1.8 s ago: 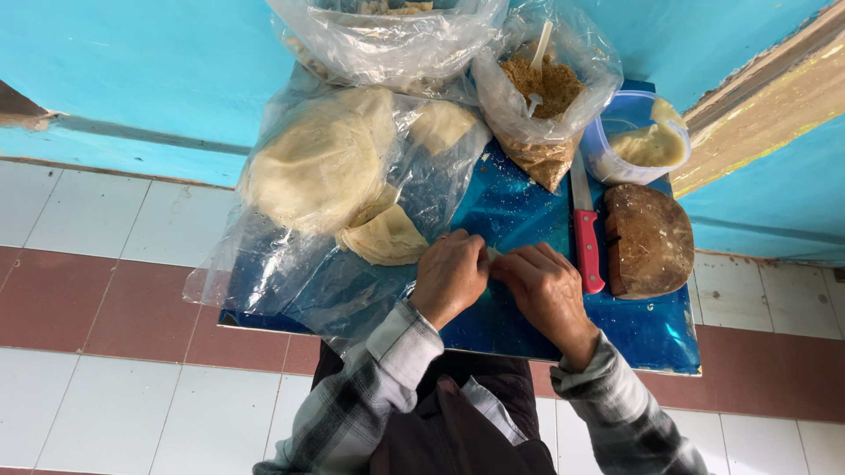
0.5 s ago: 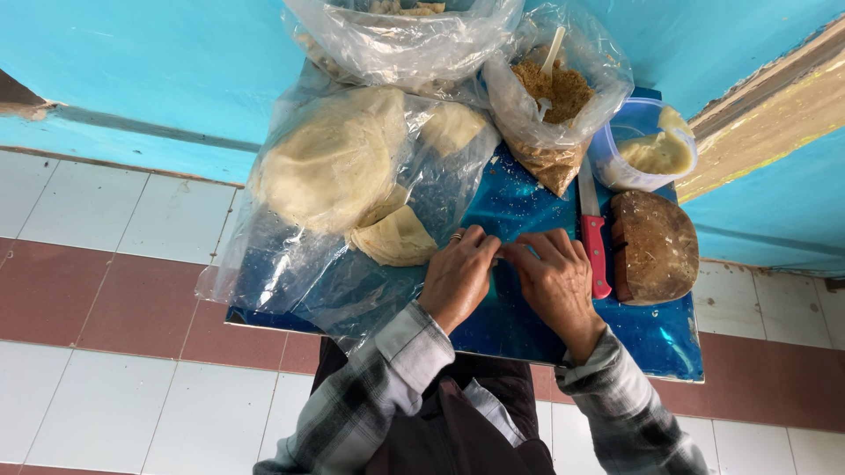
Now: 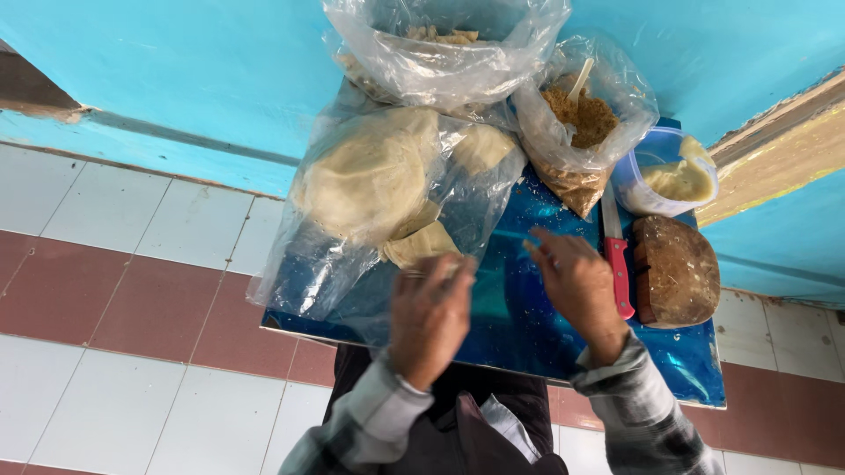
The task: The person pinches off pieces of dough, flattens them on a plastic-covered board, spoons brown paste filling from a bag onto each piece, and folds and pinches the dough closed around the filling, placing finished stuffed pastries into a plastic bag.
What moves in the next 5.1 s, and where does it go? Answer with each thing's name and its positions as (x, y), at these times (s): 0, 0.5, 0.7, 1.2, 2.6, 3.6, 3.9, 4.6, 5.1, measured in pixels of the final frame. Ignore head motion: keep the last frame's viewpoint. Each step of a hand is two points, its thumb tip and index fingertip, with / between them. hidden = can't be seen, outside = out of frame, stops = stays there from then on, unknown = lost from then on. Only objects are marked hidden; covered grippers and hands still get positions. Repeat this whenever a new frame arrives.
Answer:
small rolled pastry: (531, 245) outside hidden hidden hidden hidden hidden hidden hidden
larger triangular dough wrapper: hidden hidden hidden (413, 266) (455, 250) (570, 353) (582, 362) (597, 371) (596, 345)
smaller triangular dough wrapper: hidden hidden hidden hidden hidden hidden hidden (583, 343) (608, 330)
left hand: (464, 279)/(467, 260) (402, 272)/(397, 262) (390, 277)/(385, 262) (389, 292)/(393, 279) (427, 284)/(428, 275) (558, 369)/(571, 325) (577, 376)/(580, 327) (595, 378)/(602, 317) (566, 347)/(573, 295)
right hand: (533, 245)/(537, 230) (534, 26)/outside (461, 200)/(457, 187) (425, 270)/(427, 254) (464, 240)/(461, 235) (588, 381)/(602, 360) (591, 375)/(603, 362) (645, 365)/(635, 360) (690, 339)/(681, 330)

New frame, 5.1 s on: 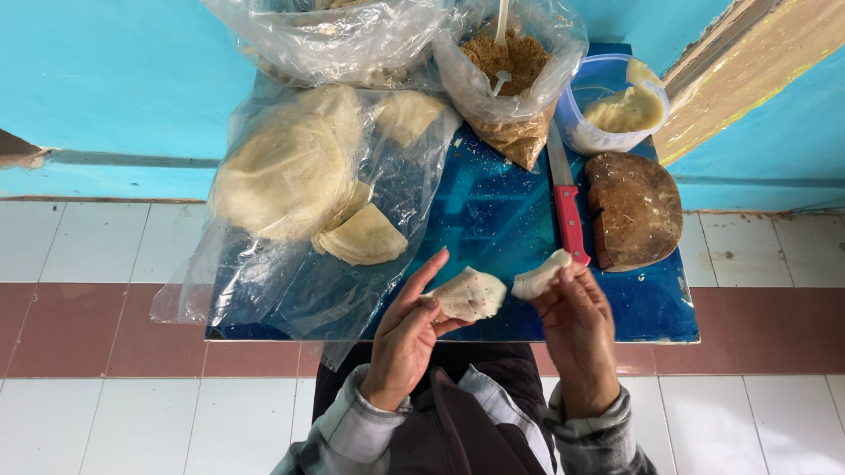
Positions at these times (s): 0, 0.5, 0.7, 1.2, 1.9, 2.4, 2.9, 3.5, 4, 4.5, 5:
larger triangular dough wrapper: (470, 296) (433, 302) (454, 307) (483, 277) (470, 268) stops
smaller triangular dough wrapper: (540, 276) (478, 209) stops
left hand: (431, 303)/(441, 251) (397, 318)/(402, 267) (411, 317)/(423, 269) (451, 289)/(456, 250) (407, 277)/(407, 254) (426, 304)/(434, 273) (437, 292)/(439, 264) (430, 293)/(428, 266) (426, 293)/(423, 267) (425, 290)/(421, 262) (421, 288)/(416, 262)
right hand: (569, 273)/(561, 266) (479, 251)/(455, 214) (485, 247)/(478, 218) (489, 277)/(498, 255) (576, 147)/(588, 124) (579, 148)/(592, 131) (543, 187)/(536, 163) (500, 250)/(464, 226) (491, 257)/(463, 240) (488, 260)/(456, 244) (496, 276)/(459, 256)

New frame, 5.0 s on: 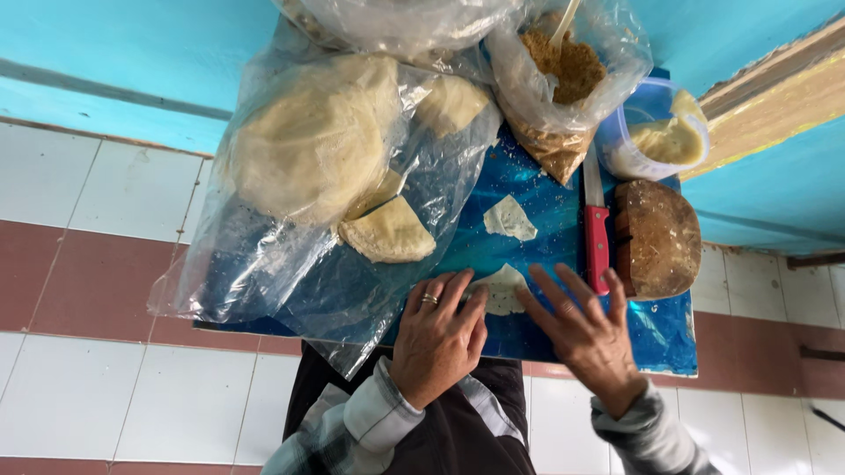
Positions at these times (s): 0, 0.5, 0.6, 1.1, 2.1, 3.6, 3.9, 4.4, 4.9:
small white plastic spoon: (551, 84) (551, 84) (551, 84) (558, 58) (540, 68) (583, 180) (523, 293) (516, 302) (530, 303)
left hand: (480, 317)/(480, 288) (480, 306)/(482, 279) (476, 304)/(477, 277) (462, 287)/(464, 262) (475, 289)/(478, 264) (487, 308)/(480, 282) (488, 317)/(480, 292) (491, 316)/(484, 290) (525, 324)/(524, 305)
right hand: (556, 310)/(520, 285) (618, 111)/(615, 99) (590, 52)/(585, 43) (557, 39)/(553, 33) (568, 57)/(565, 69) (625, 193)/(615, 180) (564, 314)/(560, 299) (555, 327)/(550, 312) (578, 326)/(575, 317)

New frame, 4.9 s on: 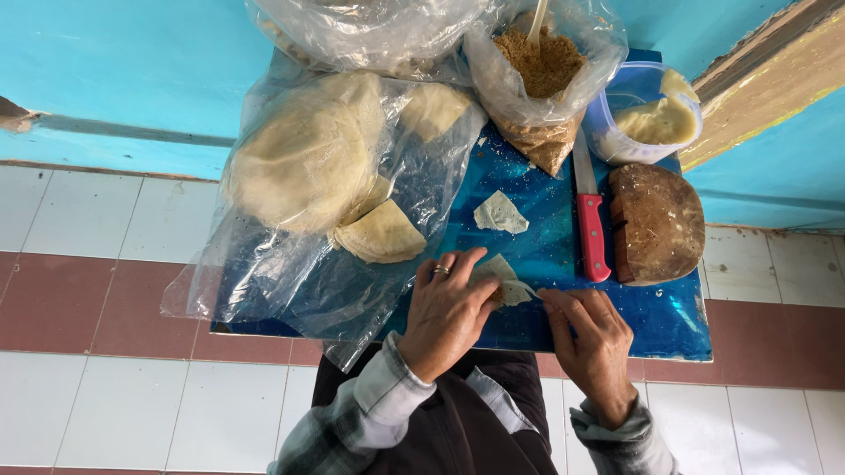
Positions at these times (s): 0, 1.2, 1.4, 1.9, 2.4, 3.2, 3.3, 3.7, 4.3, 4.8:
small white plastic spoon: (527, 290) (544, 68) stops
left hand: (498, 302)/(495, 283) (446, 279)/(435, 266) (448, 278)/(436, 273) (471, 288)/(464, 278) (483, 297)/(489, 271) (479, 292)/(483, 284) (480, 291)/(484, 284) (486, 302)/(487, 295) (489, 295)/(493, 286) (489, 286)/(490, 272)
right hand: (551, 301)/(546, 292) (531, 162)/(537, 165) (503, 281)/(518, 272) (512, 296)/(527, 285) (503, 302)/(516, 273) (499, 308)/(493, 290) (499, 301)/(495, 288) (502, 293)/(502, 284) (500, 287)/(507, 277) (502, 283)/(506, 271)

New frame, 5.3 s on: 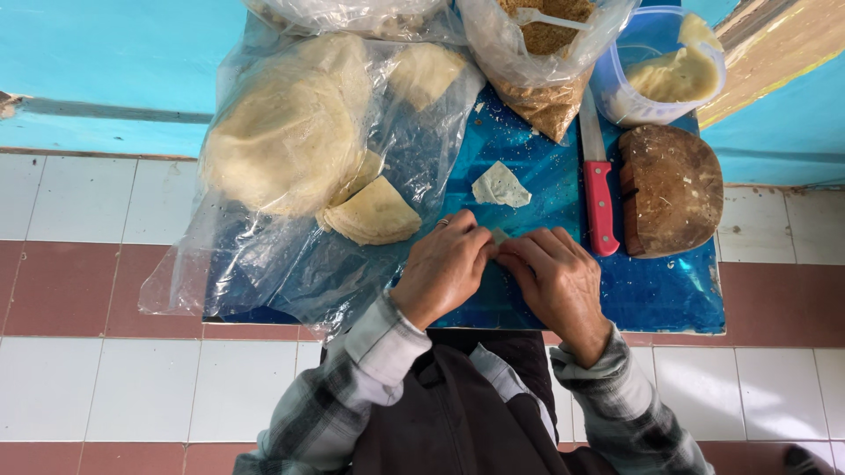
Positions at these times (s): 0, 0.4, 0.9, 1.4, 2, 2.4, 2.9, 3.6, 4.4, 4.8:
larger triangular dough wrapper: (496, 244) (499, 242) (496, 231) (466, 252) hidden hidden hidden hidden hidden hidden
smaller triangular dough wrapper: (500, 186) (500, 186) (500, 186) (500, 186) (500, 186) (496, 196) (479, 264) (485, 279) stops
left hand: (487, 256)/(487, 245) (481, 250)/(488, 241) (486, 235)/(489, 221) (455, 253)/(454, 247) (412, 304)/(415, 297) (395, 283)/(399, 273) (436, 348)/(442, 339) (417, 359)/(423, 348) (422, 356)/(428, 339) (422, 355)/(429, 340)
right hand: (503, 259)/(507, 248) (505, 257)/(508, 238) (511, 241)/(507, 225) (475, 257)/(474, 236) outside (441, 272)/(444, 261) (465, 351)/(463, 345) (586, 167)/(615, 156) (501, 329)/(455, 299) (523, 335)/(474, 318)

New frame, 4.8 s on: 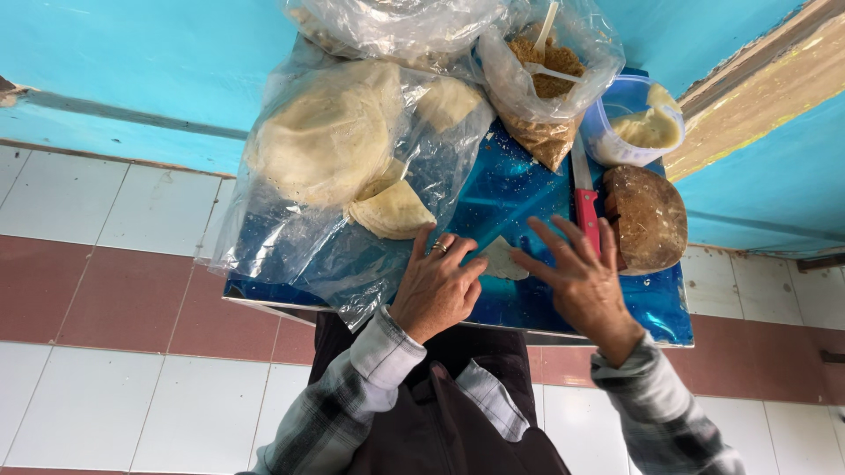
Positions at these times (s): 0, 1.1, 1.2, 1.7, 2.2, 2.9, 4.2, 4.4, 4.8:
small white plastic spoon: (551, 73) (553, 61) (553, 60) (577, 113) (523, 259) (531, 264) (558, 80) stops
left hand: (472, 277)/(479, 265) (479, 245)/(488, 226) (479, 247)/(487, 228) (475, 254)/(481, 239) (487, 267)/(481, 257) (501, 271)/(505, 256) (488, 255)/(483, 253) (491, 255)/(487, 252) (502, 262)/(504, 249)
right hand: (557, 267)/(518, 248) (549, 55)/(544, 49) (564, 44)/(562, 36) (608, 122)/(607, 99) (553, 273)/(545, 254) (563, 285)/(554, 263) (533, 262)/(540, 259) (533, 258)/(540, 253) (530, 261)/(538, 243)

